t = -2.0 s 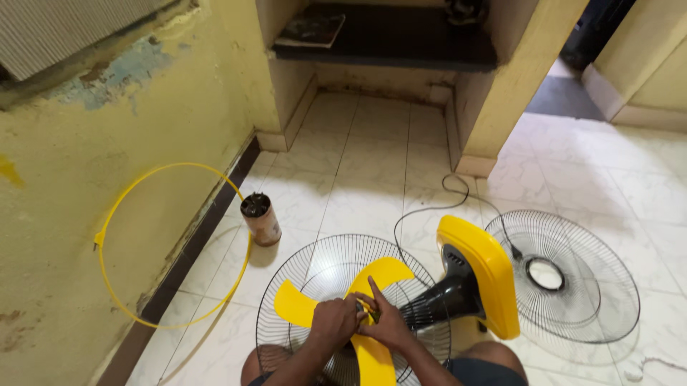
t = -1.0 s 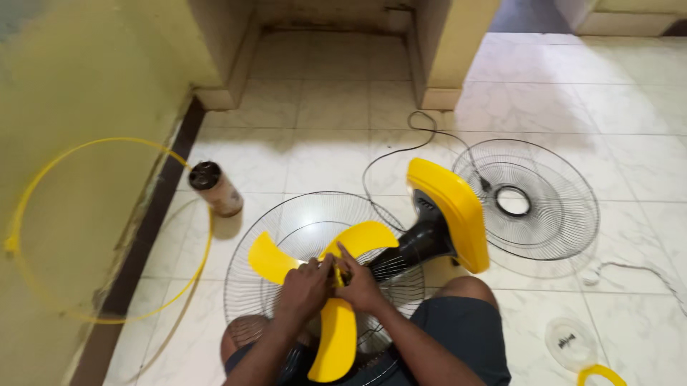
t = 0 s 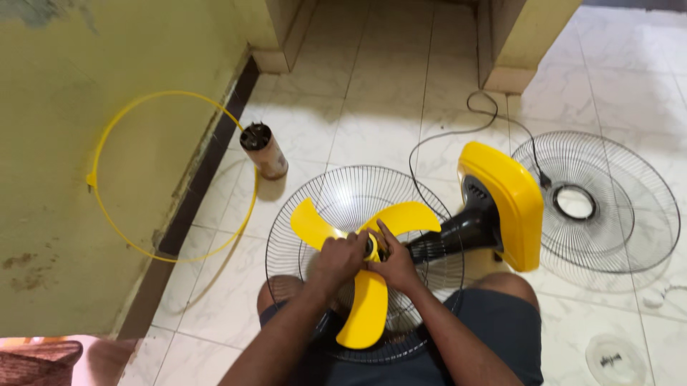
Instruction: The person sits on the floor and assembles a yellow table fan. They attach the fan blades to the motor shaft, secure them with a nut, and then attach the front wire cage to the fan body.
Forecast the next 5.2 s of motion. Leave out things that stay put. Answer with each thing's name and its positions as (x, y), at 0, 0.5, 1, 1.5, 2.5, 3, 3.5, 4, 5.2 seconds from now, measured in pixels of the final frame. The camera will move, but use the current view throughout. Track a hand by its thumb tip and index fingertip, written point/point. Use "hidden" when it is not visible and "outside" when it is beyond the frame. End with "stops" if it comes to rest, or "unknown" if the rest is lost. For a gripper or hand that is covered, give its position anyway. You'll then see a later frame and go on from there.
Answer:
small screwdriver: (381, 251) (379, 249) (381, 249) (380, 248) (555, 204) (602, 116) (388, 244) (381, 242) (381, 248)
left hand: (362, 257)/(361, 238) (367, 256)/(360, 238) (371, 248)/(354, 243) (362, 259)/(365, 238) (304, 215)/(285, 175) (301, 142)/(281, 94) (358, 244)/(363, 232) (356, 252)/(363, 242) (360, 252)/(366, 240)
right hand: (362, 266)/(378, 220) (359, 267)/(375, 223) (359, 265)/(375, 222) (358, 264)/(374, 224) (530, 204)/(526, 187) (557, 133)/(560, 92) (369, 259)/(386, 219) (362, 261)/(369, 223) (362, 263)/(369, 225)

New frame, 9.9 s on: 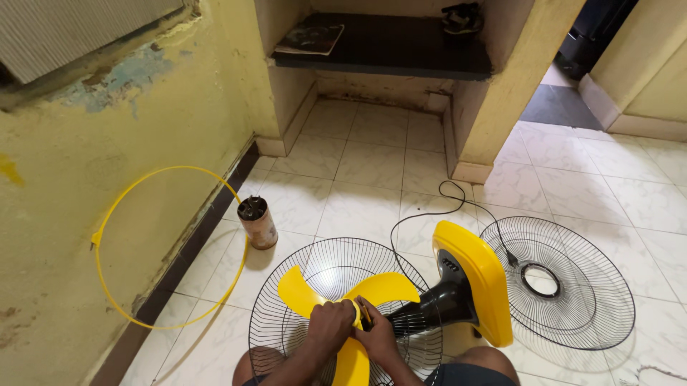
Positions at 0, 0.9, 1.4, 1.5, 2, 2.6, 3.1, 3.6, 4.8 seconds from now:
left hand: (348, 321)/(343, 315) (351, 321)/(340, 314) (350, 324)/(355, 301) (350, 321)/(358, 298) (349, 323)/(346, 306) (345, 318)/(340, 314) (350, 325)/(340, 321) (352, 322)/(352, 305) (426, 312)/(421, 290)

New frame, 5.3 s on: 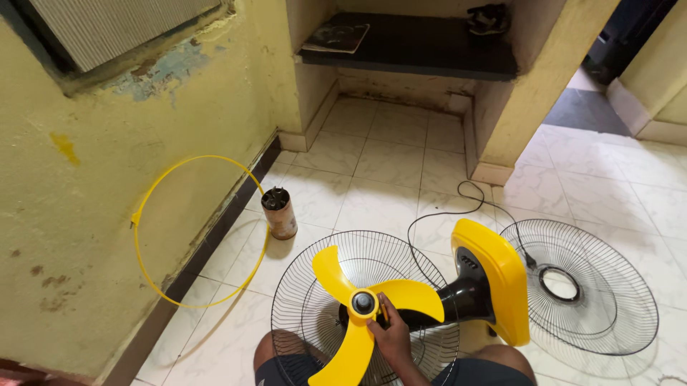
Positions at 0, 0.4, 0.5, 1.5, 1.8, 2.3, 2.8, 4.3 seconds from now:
small screwdriver: (383, 315) (385, 314) (386, 310) (357, 304) (352, 294) (376, 305) (401, 318) (395, 326)
left hand: (494, 334)/(491, 305) (458, 321)/(455, 303) (447, 322)/(444, 307) (377, 324)/(352, 294) (376, 322)/(353, 292) (380, 325)/(355, 294) (385, 321)/(356, 293) (383, 318)/(357, 291)
right hand: (369, 321)/(383, 296) (370, 320)/(384, 296) (371, 319)/(384, 294) (357, 307)/(373, 302) (358, 308)/(368, 300) (368, 312)/(367, 304) (402, 328)/(403, 323) (361, 300)/(391, 310)

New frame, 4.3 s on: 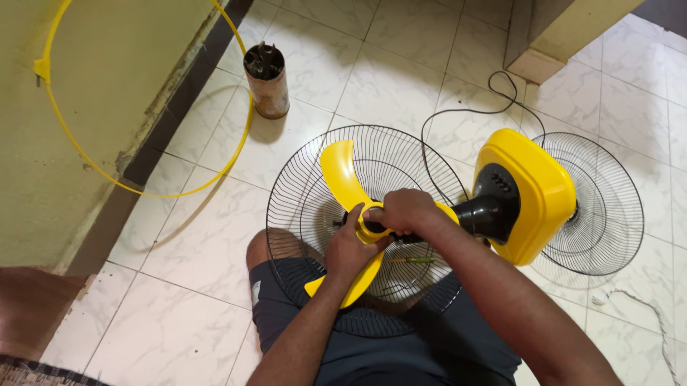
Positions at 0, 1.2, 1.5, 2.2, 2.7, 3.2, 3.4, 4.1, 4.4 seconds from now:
yellow three-blade fan propeller: (371, 221) (372, 222) (369, 222) (373, 214) (372, 222) (365, 208) (374, 222) stops
left hand: (391, 242)/(362, 205) (394, 245)/(364, 206) (393, 242)/(369, 205) (393, 239)/(369, 198) (390, 244)/(364, 204) (392, 239)/(370, 212) (392, 241)/(368, 203) (376, 234)/(376, 217) (382, 223)/(365, 222)
right hand: (368, 218)/(400, 231) (370, 224)/(391, 215) (376, 223)/(378, 216) (376, 223)/(384, 214) (363, 223)/(377, 212) (378, 229)/(375, 223) (385, 229)/(380, 217) (369, 246)/(390, 204) (372, 232)/(385, 200)

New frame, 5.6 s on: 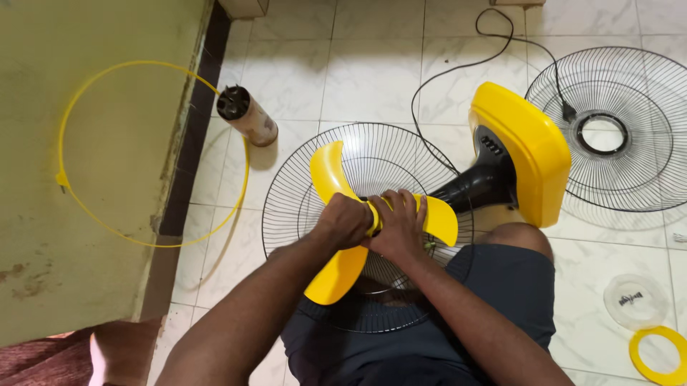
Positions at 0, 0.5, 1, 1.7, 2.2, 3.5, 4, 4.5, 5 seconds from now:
small screwdriver: (429, 246) (429, 246) (429, 246) (429, 246) (429, 246) (429, 246) (429, 246) (429, 246) (401, 238)
left hand: (364, 231)/(355, 227) (363, 232)/(354, 221) (365, 231)/(358, 220) (365, 214)/(346, 217) (369, 245)/(356, 234) (365, 241)/(361, 238) (367, 241)/(363, 234) (368, 241)/(363, 235) (358, 242)/(354, 236)
right hand: (356, 244)/(372, 201) (356, 243)/(373, 200) (359, 235)/(372, 197) (353, 241)/(370, 200) (372, 226)/(354, 208) (365, 225)/(371, 217) (353, 223)/(380, 210) (368, 218)/(362, 213) (393, 255)/(389, 246)

